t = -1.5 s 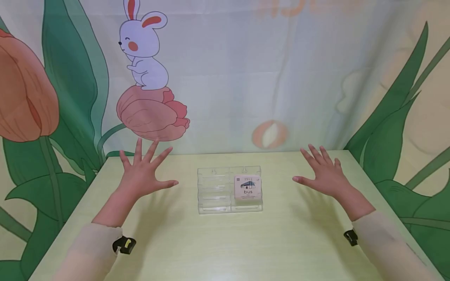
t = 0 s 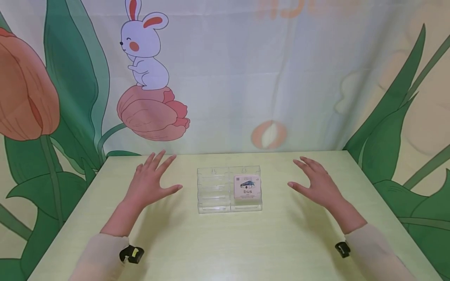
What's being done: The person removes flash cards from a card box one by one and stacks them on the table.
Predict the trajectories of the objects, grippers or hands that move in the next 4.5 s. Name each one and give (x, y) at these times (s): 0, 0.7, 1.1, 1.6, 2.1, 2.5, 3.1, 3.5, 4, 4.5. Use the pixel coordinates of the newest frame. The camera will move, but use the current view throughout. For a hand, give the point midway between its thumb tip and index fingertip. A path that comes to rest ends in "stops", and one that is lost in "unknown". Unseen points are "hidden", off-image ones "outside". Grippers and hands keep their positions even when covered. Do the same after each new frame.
left hand: (178, 167) (185, 171) (189, 173) (200, 175) (207, 176) (210, 174) stops
right hand: (280, 169) (275, 176) (271, 177) (263, 180) (258, 180) (256, 177) (254, 173) (253, 173) stops

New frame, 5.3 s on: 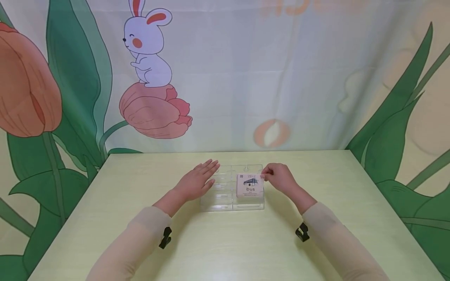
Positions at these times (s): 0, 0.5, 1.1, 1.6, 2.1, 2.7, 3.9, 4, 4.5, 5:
bus flash card: (250, 185) (250, 183) (250, 181) (252, 176) (253, 172) (254, 168) (266, 162) (267, 162) (272, 162) (277, 163)
right hand: (254, 172) (254, 170) (253, 168) (254, 164) (255, 160) (257, 156) (267, 151) (268, 151) (273, 150) (277, 151)

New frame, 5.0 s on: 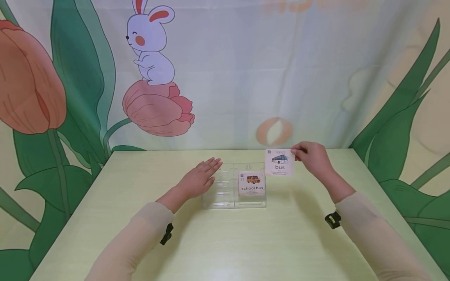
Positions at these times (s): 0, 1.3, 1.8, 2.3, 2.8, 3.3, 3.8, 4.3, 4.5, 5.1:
bus flash card: (280, 162) (288, 176) (289, 182) (289, 187) (288, 192) (288, 196) (287, 198) (287, 200) stops
right hand: (280, 150) (287, 163) (287, 167) (287, 171) (286, 176) (285, 180) (285, 183) (284, 185) stops

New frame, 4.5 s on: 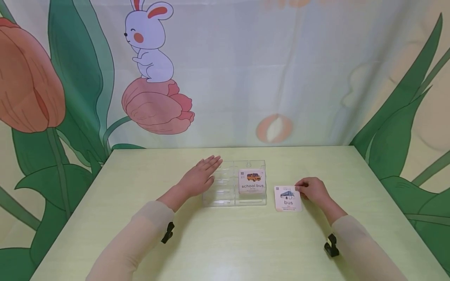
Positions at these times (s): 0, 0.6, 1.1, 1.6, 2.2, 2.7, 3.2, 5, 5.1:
right hand: (283, 183) (282, 184) (281, 184) (281, 185) (282, 184) (284, 180) (285, 169) (255, 167) (254, 167)

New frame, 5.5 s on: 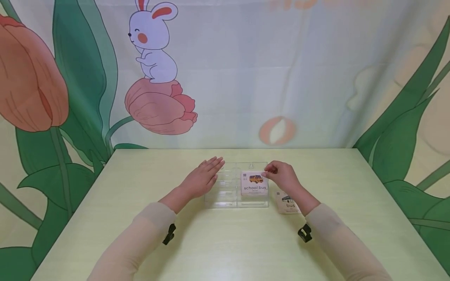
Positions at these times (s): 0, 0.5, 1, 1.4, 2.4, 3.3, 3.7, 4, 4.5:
school bus flash card: (255, 183) (255, 183) (255, 182) (256, 181) (257, 175) (260, 172) (262, 167) (263, 165) (267, 160)
right hand: (255, 169) (256, 170) (256, 169) (256, 168) (258, 162) (260, 160) (263, 155) (264, 153) (267, 149)

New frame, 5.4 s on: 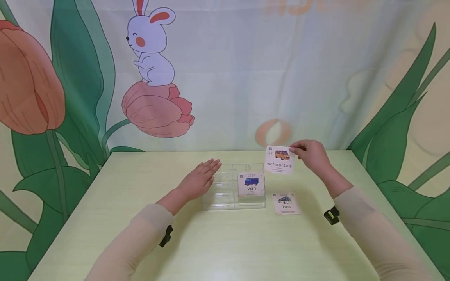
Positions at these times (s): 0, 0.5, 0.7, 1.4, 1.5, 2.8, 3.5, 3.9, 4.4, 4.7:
school bus flash card: (280, 160) (287, 166) (288, 172) (288, 190) (288, 192) (286, 202) stops
right hand: (278, 148) (284, 153) (285, 157) (283, 174) (282, 176) (280, 186) (280, 186) (280, 187) (275, 170) (266, 167)

